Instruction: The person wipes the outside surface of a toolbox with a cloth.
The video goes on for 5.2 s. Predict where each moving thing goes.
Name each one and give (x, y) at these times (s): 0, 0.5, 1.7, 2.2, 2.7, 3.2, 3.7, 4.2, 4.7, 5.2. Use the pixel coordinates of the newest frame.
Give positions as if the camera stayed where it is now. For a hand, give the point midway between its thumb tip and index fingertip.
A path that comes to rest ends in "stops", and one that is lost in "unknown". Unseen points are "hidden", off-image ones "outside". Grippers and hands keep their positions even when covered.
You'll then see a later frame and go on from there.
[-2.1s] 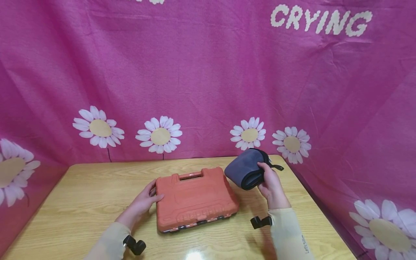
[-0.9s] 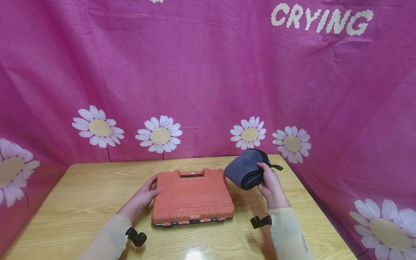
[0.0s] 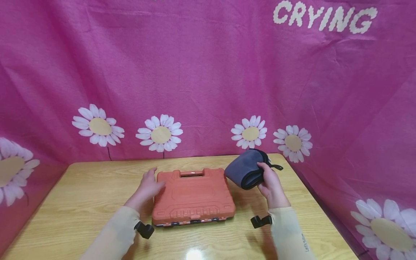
orange and black toolbox: (193, 196) (193, 196) (194, 197) (194, 197) (194, 197) (194, 197) (194, 195) (193, 188) (191, 177) (191, 172)
left hand: (166, 173) (191, 170) (192, 174) (191, 174) unknown

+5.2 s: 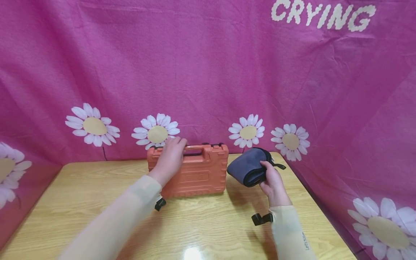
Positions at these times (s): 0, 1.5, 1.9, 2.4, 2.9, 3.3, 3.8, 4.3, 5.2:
orange and black toolbox: (188, 172) (189, 175) (188, 179) (189, 185) (189, 188) (191, 192) (190, 195) stops
left hand: (188, 148) (202, 162) (202, 173) (203, 184) (201, 197) (201, 208) (202, 213) (203, 215) (165, 181)

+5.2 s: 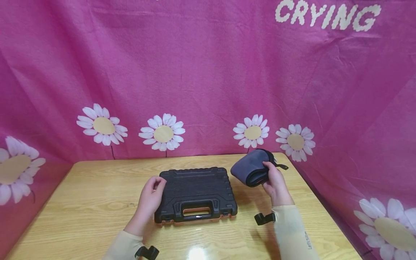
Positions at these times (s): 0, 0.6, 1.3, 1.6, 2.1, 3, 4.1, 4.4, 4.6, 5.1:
folded gray cloth: (252, 168) (239, 169) (210, 162) (195, 161) (181, 175) (181, 185) (184, 208) (182, 204) (182, 199) (183, 183)
left hand: (170, 179) (162, 181) stops
right hand: (263, 159) (250, 159) (213, 150) (197, 152) (176, 173) (175, 190) (177, 218) (178, 213) (178, 207) (182, 189)

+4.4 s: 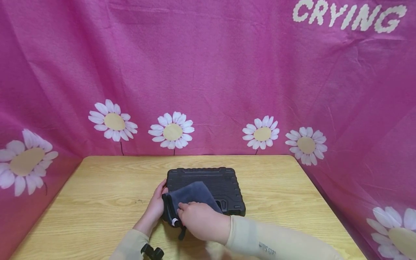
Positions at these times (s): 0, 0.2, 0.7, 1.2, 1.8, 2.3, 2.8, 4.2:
folded gray cloth: (190, 204) (190, 199) (191, 183) (193, 175) (196, 172) (197, 177) (200, 189) (201, 194)
right hand: (186, 213) (186, 206) (190, 189) (194, 178) (195, 175) (194, 181) (195, 195) (200, 197)

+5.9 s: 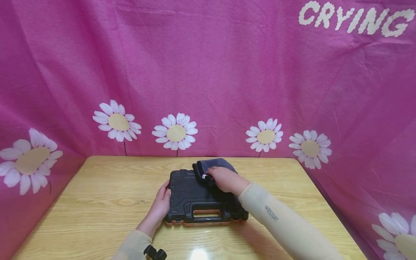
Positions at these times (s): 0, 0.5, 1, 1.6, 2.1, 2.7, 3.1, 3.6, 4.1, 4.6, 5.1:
folded gray cloth: (216, 173) (217, 185) (218, 199) (219, 208) (217, 198) (218, 180) (222, 173) (226, 170) (228, 173) (231, 183) (234, 196)
right hand: (213, 174) (214, 189) (217, 208) (219, 217) (220, 202) (219, 181) (222, 172) (227, 168) (226, 171) (229, 185) (233, 203)

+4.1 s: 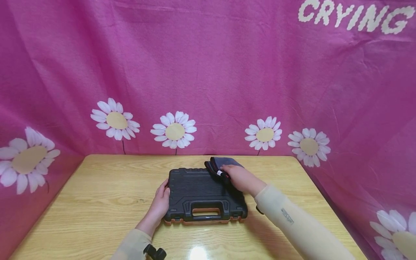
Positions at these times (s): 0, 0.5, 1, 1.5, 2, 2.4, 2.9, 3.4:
folded gray cloth: (227, 172) (230, 181) (233, 195) (234, 205) (230, 203) (240, 194) (258, 170) (269, 171)
right hand: (225, 169) (228, 183) (232, 202) (233, 214) (235, 209) (245, 186) (264, 159) (275, 159)

